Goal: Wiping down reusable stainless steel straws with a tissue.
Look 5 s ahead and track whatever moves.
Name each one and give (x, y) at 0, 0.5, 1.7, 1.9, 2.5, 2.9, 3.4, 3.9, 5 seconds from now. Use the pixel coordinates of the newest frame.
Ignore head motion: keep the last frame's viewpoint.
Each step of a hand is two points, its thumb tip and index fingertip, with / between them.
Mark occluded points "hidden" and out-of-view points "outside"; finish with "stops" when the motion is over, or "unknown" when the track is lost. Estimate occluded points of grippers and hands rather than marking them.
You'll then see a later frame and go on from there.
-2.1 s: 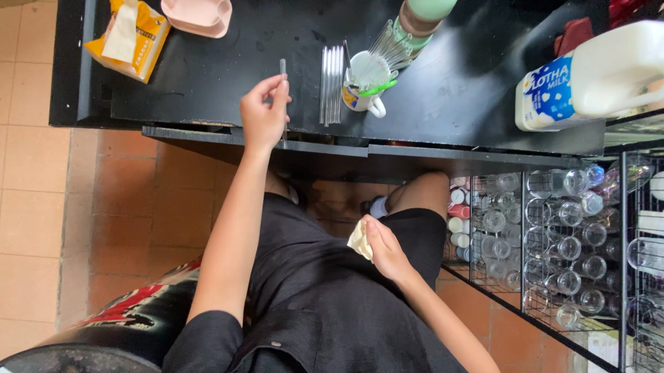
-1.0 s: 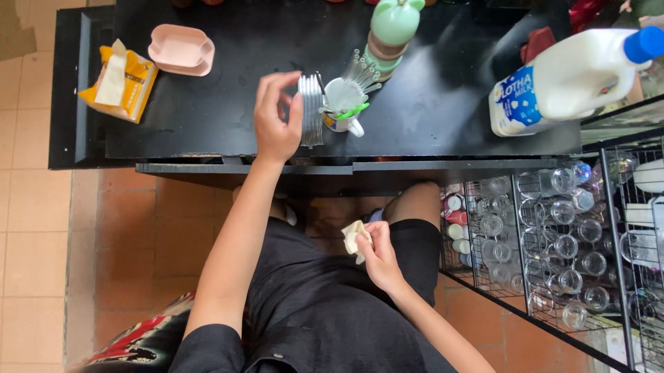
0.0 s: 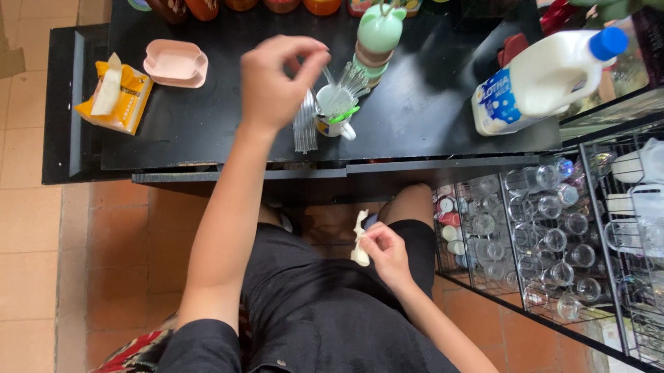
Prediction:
crumpled cream tissue: (360, 245) (331, 230) (319, 253) (317, 254) (331, 258) (339, 250) (343, 246) stops
shiny reusable straw: (329, 77) (314, 225) (315, 235) (319, 237) (327, 239) (337, 232) (343, 226) (337, 225) (318, 216)
left hand: (322, 56)/(319, 51) (314, 224)/(316, 218) (306, 227)/(306, 218) (312, 232)/(314, 223) (316, 231)/(318, 224) (328, 223)/(330, 216) (330, 208)/(329, 195) (326, 213)/(326, 200) (286, 203)/(282, 193)
right hand: (362, 239)/(365, 241) (340, 222)/(336, 223) (324, 243)/(318, 246) (322, 243)/(316, 245) (336, 245)/(328, 251) (344, 238)/(336, 244) (348, 244)/(342, 248) (347, 237)/(340, 246) (349, 238)/(335, 240)

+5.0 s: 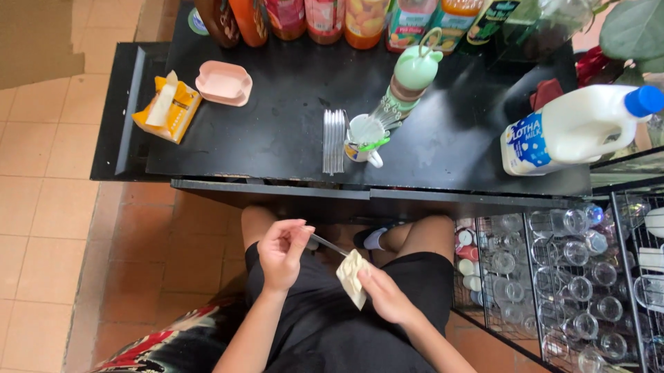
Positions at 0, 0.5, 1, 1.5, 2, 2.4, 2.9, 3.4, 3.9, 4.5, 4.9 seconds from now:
crumpled cream tissue: (352, 277) (354, 258) (346, 269) (341, 272) (340, 270) (346, 274) (365, 260) (371, 246) (376, 236) (389, 233) (384, 232)
shiny reusable straw: (332, 247) (344, 253) (346, 256) (333, 256) (335, 257) (339, 255) (349, 258) (371, 250) (372, 258) stops
left hand: (303, 231)/(301, 221) (341, 254)/(341, 244) (340, 252)/(340, 241) (320, 240)/(317, 230) (323, 242)/(321, 235) (332, 243)/(330, 234) (344, 256)/(343, 245) (366, 277)/(368, 288) (359, 275)/(361, 280) (362, 278)/(362, 281) (356, 273)/(357, 276)
right hand: (360, 271)/(345, 272) (357, 261)/(357, 252) (350, 269)/(349, 266) (343, 274)/(343, 282) (342, 268)/(344, 276) (349, 263)/(344, 275) (375, 249)/(362, 257) (370, 246)/(362, 248) (376, 238)/(369, 239) stops

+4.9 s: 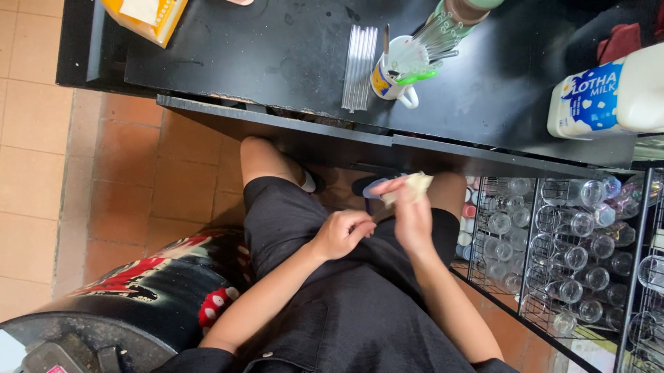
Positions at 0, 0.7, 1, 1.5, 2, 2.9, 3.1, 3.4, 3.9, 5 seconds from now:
crumpled cream tissue: (413, 186) (427, 195) (394, 205) (427, 191) (388, 206) (360, 232) (374, 224) (381, 212) (373, 227) (383, 210)
shiny reusable straw: (388, 214) (388, 210) (393, 205) (394, 207) (387, 210) (334, 207) (337, 199) (346, 220) (361, 217) (300, 102)
left hand: (371, 225)/(371, 228) (369, 223)/(368, 225) (364, 221)/(365, 223) (369, 223)/(369, 227) (366, 225)/(369, 225) (308, 177)/(305, 169) (298, 175)/(293, 168) (328, 192)/(327, 186) (363, 217)/(359, 204) (291, 124)/(282, 125)
right hand: (404, 186)/(390, 190) (424, 190)/(412, 189) (388, 203)/(377, 205) (434, 184)/(418, 183) (384, 205)/(373, 208) (354, 236)/(342, 243) (374, 220)/(352, 224) (381, 212)/(375, 210) (370, 230)/(374, 230) (389, 199)/(382, 205)

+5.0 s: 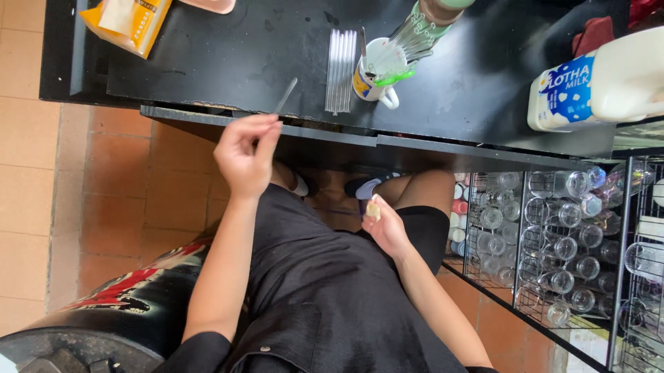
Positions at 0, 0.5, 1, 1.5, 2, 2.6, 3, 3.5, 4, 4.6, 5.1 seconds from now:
crumpled cream tissue: (372, 209) (374, 206) (372, 205) (371, 205) (372, 200) (381, 199) (378, 199) (367, 201) (356, 200) (382, 200) (353, 203)
shiny reusable straw: (280, 106) (318, 73) (322, 69) (324, 70) (332, 72) stops
shiny reusable straw: hidden hidden hidden hidden hidden (389, 71) (378, 72) (334, 201) (352, 231) (350, 207) (348, 203)
left hand: (272, 128)/(263, 129) (320, 117)/(320, 115) (320, 117)/(329, 105) (320, 117)/(322, 101) (321, 119)/(324, 104) (386, 84)/(389, 68) (365, 70)/(358, 62) (299, 171)/(310, 181) (343, 194)/(355, 200) (331, 184)/(341, 185) (342, 189)/(348, 188)
right hand: (377, 197)/(371, 204) (380, 195)/(374, 199) (379, 193)/(370, 196) (378, 192)/(369, 195) (382, 191)/(370, 195) (393, 188)/(374, 188) (391, 188)/(372, 187) (374, 196)/(373, 183) (360, 209)/(368, 187) (378, 199)/(385, 196) (356, 202)/(354, 194)

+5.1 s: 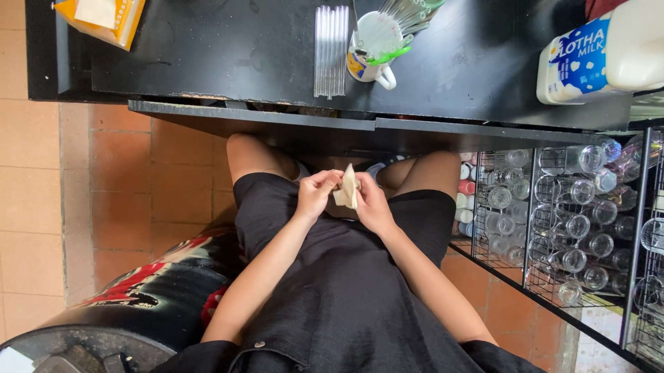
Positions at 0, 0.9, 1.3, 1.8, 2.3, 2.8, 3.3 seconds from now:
crumpled cream tissue: (348, 189) (348, 202) (374, 179) (342, 186) (344, 195) (347, 190) (346, 188)
left hand: (336, 175)/(343, 174) (318, 166)/(326, 163) (314, 161)/(323, 158) (324, 166)/(331, 162) (316, 161)/(322, 158) (314, 161)/(320, 157) (320, 164)/(325, 159)
right hand: (351, 188)/(349, 180) (345, 188)/(332, 192) (394, 166)/(380, 170) (344, 190)/(345, 181) (345, 196)/(346, 201) (349, 191)/(348, 191) (350, 189)/(350, 189)

